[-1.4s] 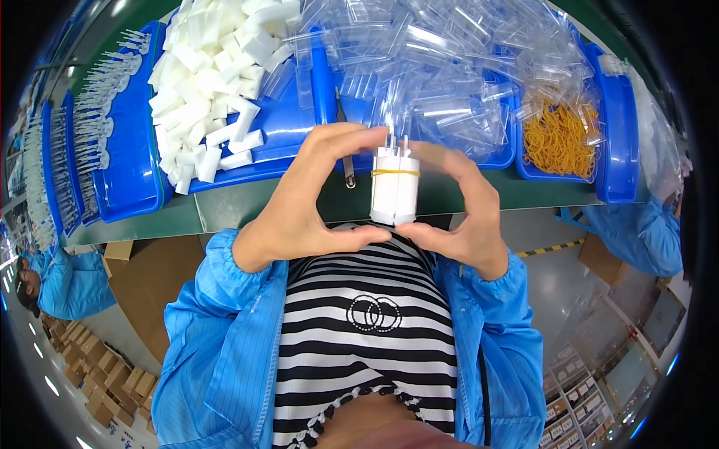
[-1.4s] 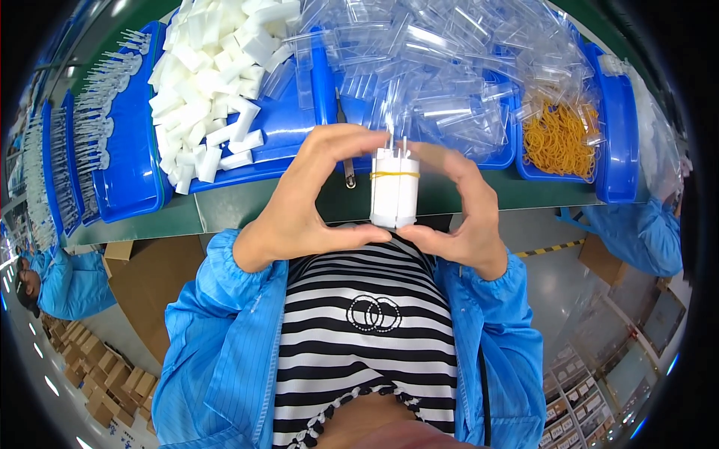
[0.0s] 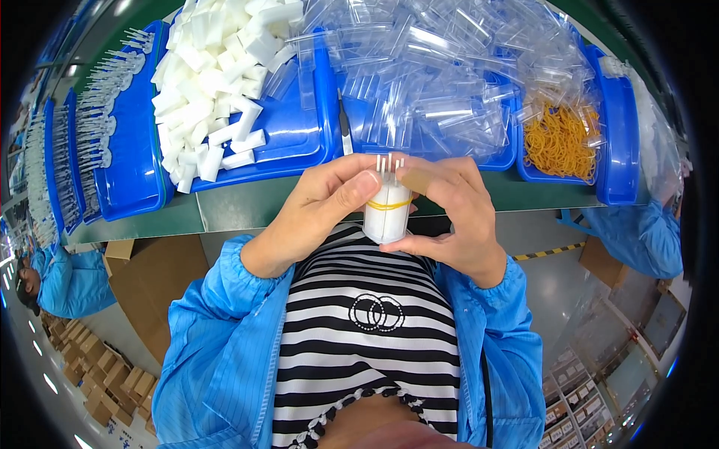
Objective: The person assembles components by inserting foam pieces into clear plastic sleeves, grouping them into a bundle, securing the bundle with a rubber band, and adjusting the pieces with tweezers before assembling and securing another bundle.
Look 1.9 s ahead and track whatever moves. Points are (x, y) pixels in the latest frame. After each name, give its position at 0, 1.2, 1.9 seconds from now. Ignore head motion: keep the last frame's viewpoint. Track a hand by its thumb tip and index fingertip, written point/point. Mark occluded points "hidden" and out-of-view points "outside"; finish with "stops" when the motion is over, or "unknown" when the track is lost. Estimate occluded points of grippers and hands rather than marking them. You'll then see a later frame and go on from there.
rubber-banded bundle of foam-filled clear sleeves: (388, 208) (396, 198) (404, 188)
left hand: (375, 178)/(400, 159) (387, 237)/(388, 159) (383, 223)/(383, 160)
right hand: (391, 239)/(401, 178) (405, 227)/(421, 163) (428, 202)/(438, 152)

